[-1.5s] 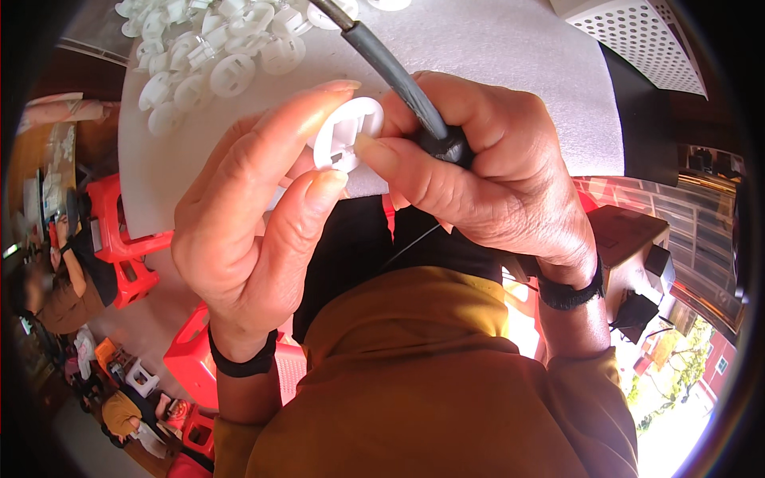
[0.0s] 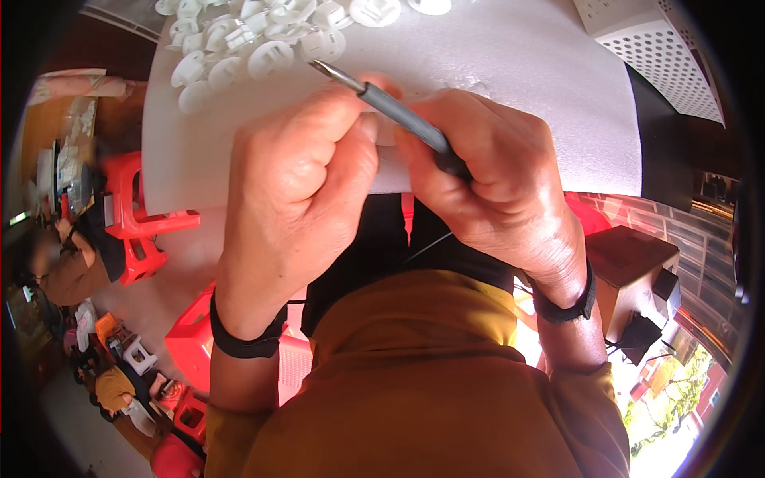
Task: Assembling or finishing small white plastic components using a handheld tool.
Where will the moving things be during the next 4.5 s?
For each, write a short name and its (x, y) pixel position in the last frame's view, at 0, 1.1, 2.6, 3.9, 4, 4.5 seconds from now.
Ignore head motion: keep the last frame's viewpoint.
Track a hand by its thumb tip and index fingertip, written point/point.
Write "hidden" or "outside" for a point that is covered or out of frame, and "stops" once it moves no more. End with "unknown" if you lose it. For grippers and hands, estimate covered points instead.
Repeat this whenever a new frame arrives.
black and grey handheld tool with metal tip: (440, 146) (510, 127) (474, 198) (459, 199) (454, 198) (450, 185)
round white slotted plastic part: (382, 127) (408, 131) (367, 116) stops
left hand: (358, 123)/(386, 94) (373, 124)/(419, 98) (336, 110)/(368, 82) (336, 111)/(364, 85) (332, 110)/(361, 85) (341, 107)/(369, 87)
right hand: (413, 146)/(411, 129) (451, 149)/(450, 128) (466, 212)/(452, 178) (458, 209)/(437, 181) (453, 209)/(435, 179) (437, 201)/(427, 195)

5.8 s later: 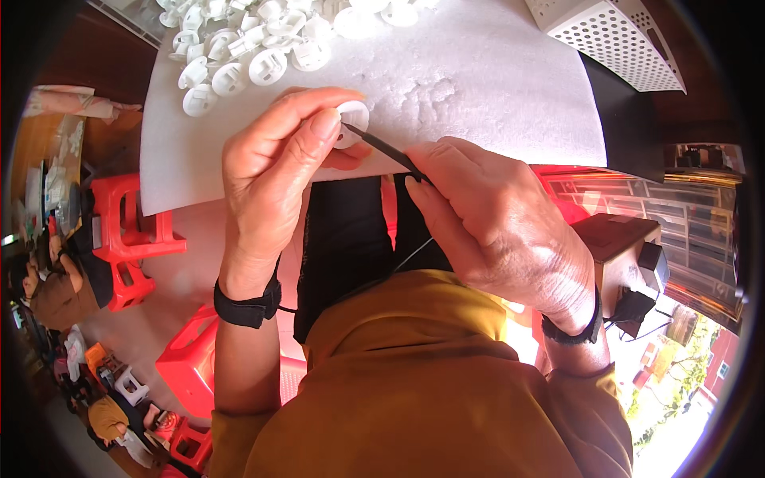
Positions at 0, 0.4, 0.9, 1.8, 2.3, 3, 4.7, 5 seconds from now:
black and grey handheld tool with metal tip: (426, 179) (425, 182) (428, 191) (421, 187) (422, 191) (426, 196) stops
round white slotted plastic part: (349, 123) (354, 131) (336, 119) (347, 124) (358, 127) (365, 130) hidden (366, 128)
left hand: (322, 115)/(351, 98) (343, 117)/(362, 110) (306, 100)/(343, 94) (330, 111)/(349, 99) (345, 117)/(357, 105) (354, 118)/(365, 106) unknown
right hand: (433, 193)/(420, 169) (437, 198)/(418, 171) (429, 209)/(424, 191) (417, 200)/(422, 198) (416, 206)/(418, 201) (419, 212)/(416, 199) (417, 211)/(423, 200) unknown

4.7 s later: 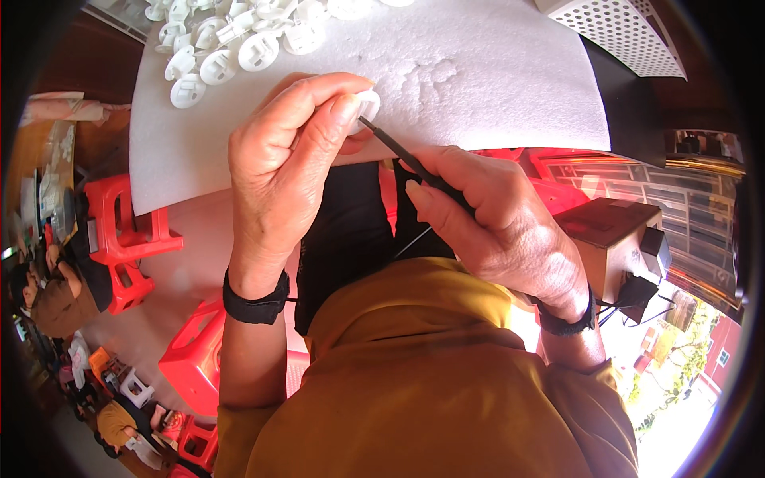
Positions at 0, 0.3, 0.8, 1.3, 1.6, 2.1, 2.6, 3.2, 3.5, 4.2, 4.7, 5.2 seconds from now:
black and grey handheld tool with metal tip: (434, 182) (433, 181) (432, 181) (428, 182) (427, 182) (426, 183) (427, 183) (427, 184) (422, 187) (427, 188) (429, 193) (458, 143)
round white slotted plastic part: hidden (365, 110) (364, 110) (362, 107) (362, 108) (362, 109) (361, 109) (360, 109) (352, 114) (342, 119) (338, 103) (334, 104)

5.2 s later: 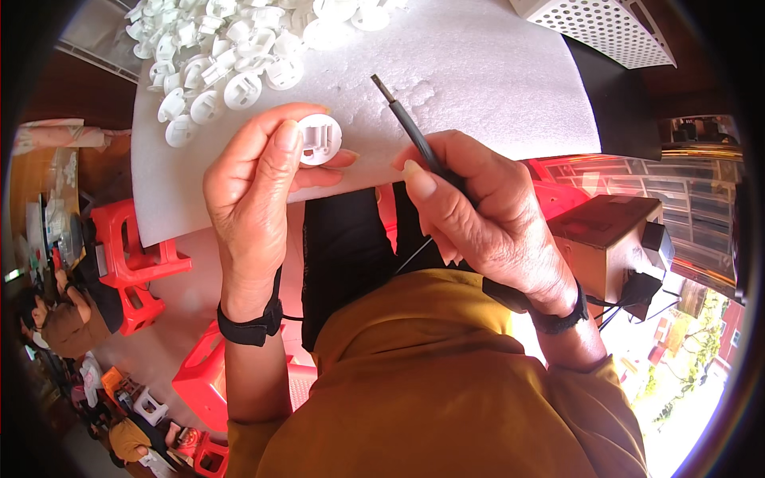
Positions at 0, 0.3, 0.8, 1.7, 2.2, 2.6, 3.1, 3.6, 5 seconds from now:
black and grey handheld tool with metal tip: (438, 167) (432, 176) (419, 180) (395, 187) (409, 181) (433, 149) (391, 142) (375, 137) (395, 128)
round white slotted plastic part: (317, 139) (320, 140) (324, 143) (331, 150) (331, 145) (320, 144) (323, 147) (312, 145) (330, 142)

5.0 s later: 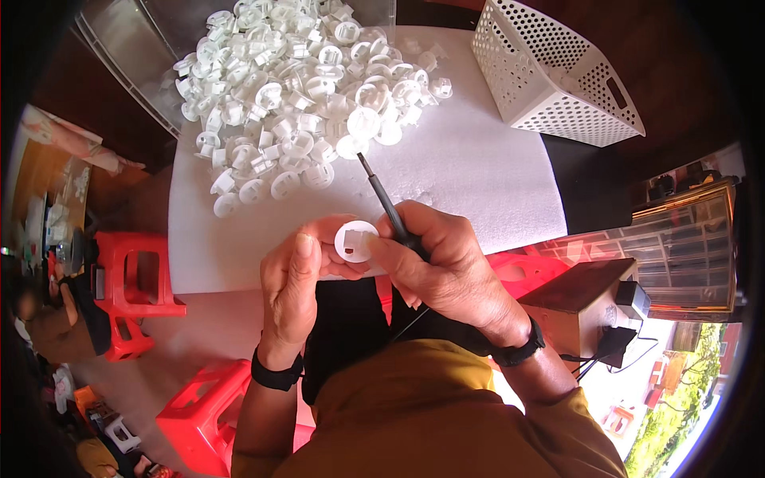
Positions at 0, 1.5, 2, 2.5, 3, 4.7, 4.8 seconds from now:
black and grey handheld tool with metal tip: (403, 235) (415, 230) (566, 145) (582, 108) (400, 109) (421, 208) (421, 209)
round white slotted plastic part: (355, 241) (371, 231) (525, 132) hidden hidden hidden hidden
round white slotted plastic part: (363, 123) (363, 123) (363, 123) (363, 123) (363, 123) (379, 218) (380, 218)
left hand: (299, 231)/(347, 221) (351, 239)/(365, 234) (350, 243)/(362, 247) (352, 239)/(364, 243) (357, 240)/(366, 243) (355, 243)/(361, 216) (354, 243)/(361, 216)
right hand: (373, 246)/(384, 255) (393, 244)/(404, 242) (544, 142)/(541, 154) (552, 92)/(543, 93) (375, 126)/(380, 118) (385, 218)/(391, 227) (384, 218)/(391, 226)

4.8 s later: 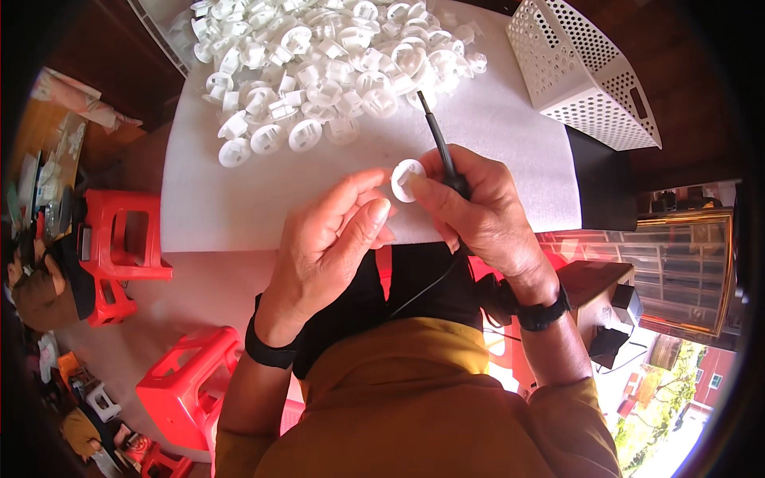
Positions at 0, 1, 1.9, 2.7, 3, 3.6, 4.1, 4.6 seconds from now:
black and grey handheld tool with metal tip: (453, 177) (449, 183) (429, 182) (435, 185) (437, 187) (446, 175) (435, 189) (425, 196)
round white slotted plastic part: (409, 180) (404, 192) (402, 205) (407, 208) (408, 207) (390, 189) (380, 195) (379, 199)
left hand: (379, 204)/(384, 177) (374, 197)/(384, 176) (371, 190)/(384, 177) (375, 194)/(383, 180) (376, 193)/(384, 180) (364, 190)/(384, 163) (353, 185)/(378, 166) (353, 193)/(373, 169)
right hand: (415, 181)/(417, 192) (415, 190)/(420, 193) (410, 190)/(417, 186) (420, 199)/(431, 200) (421, 200)/(438, 193) (405, 179)/(407, 186) (396, 205)/(394, 202) (391, 224)/(390, 209)

